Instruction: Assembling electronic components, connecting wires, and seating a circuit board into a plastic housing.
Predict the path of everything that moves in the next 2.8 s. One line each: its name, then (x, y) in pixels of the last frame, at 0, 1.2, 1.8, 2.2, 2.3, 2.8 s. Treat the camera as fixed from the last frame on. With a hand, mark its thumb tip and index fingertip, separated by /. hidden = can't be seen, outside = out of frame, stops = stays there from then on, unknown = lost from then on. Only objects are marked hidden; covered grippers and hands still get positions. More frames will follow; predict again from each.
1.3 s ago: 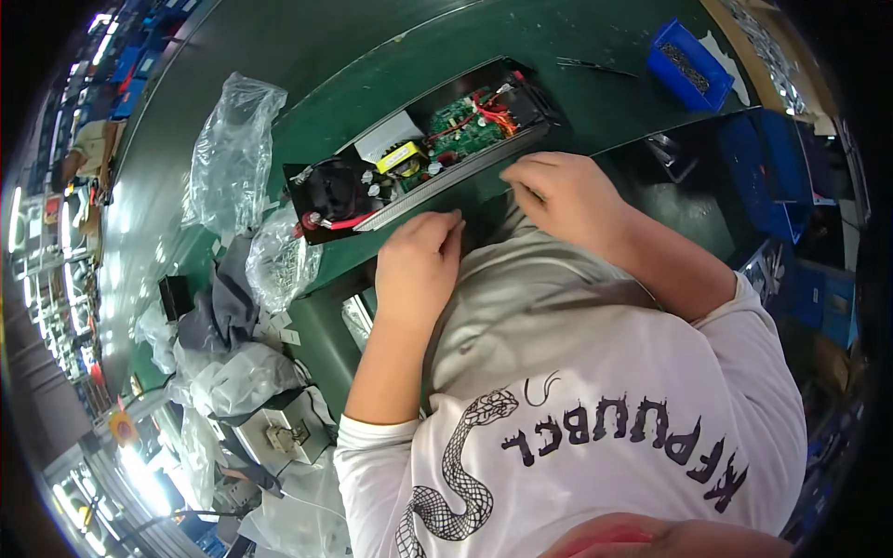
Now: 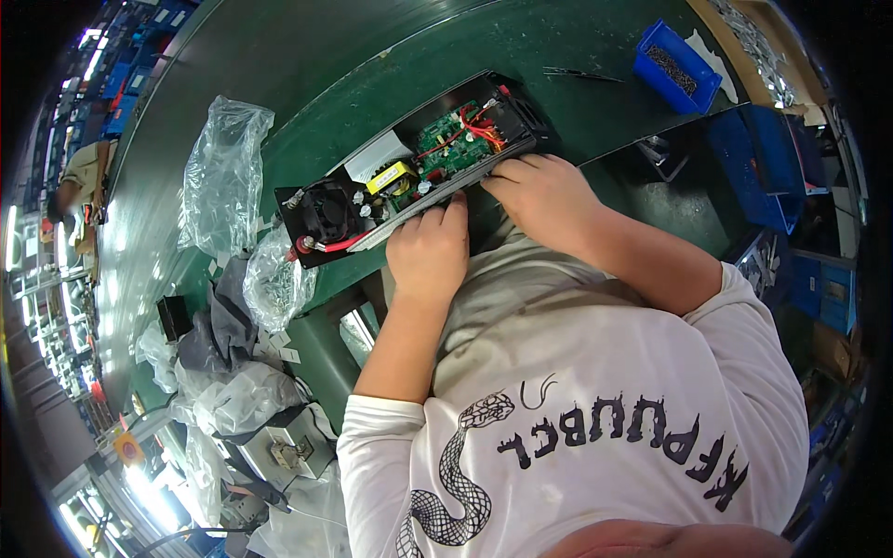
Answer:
black inverter housing with circuit board: (412, 167) (412, 167) (413, 200) (411, 198) (411, 195) (405, 167)
left hand: (453, 215)/(456, 199) (454, 198)/(440, 185) (465, 239)/(452, 221) (464, 233)/(461, 221) (469, 231)/(467, 223) (464, 207)/(458, 197)
right hand: (509, 201)/(488, 185) (505, 187)/(515, 182) (519, 211)/(517, 197) (504, 209)/(503, 204) (507, 210)/(511, 207) (502, 161)/(491, 153)

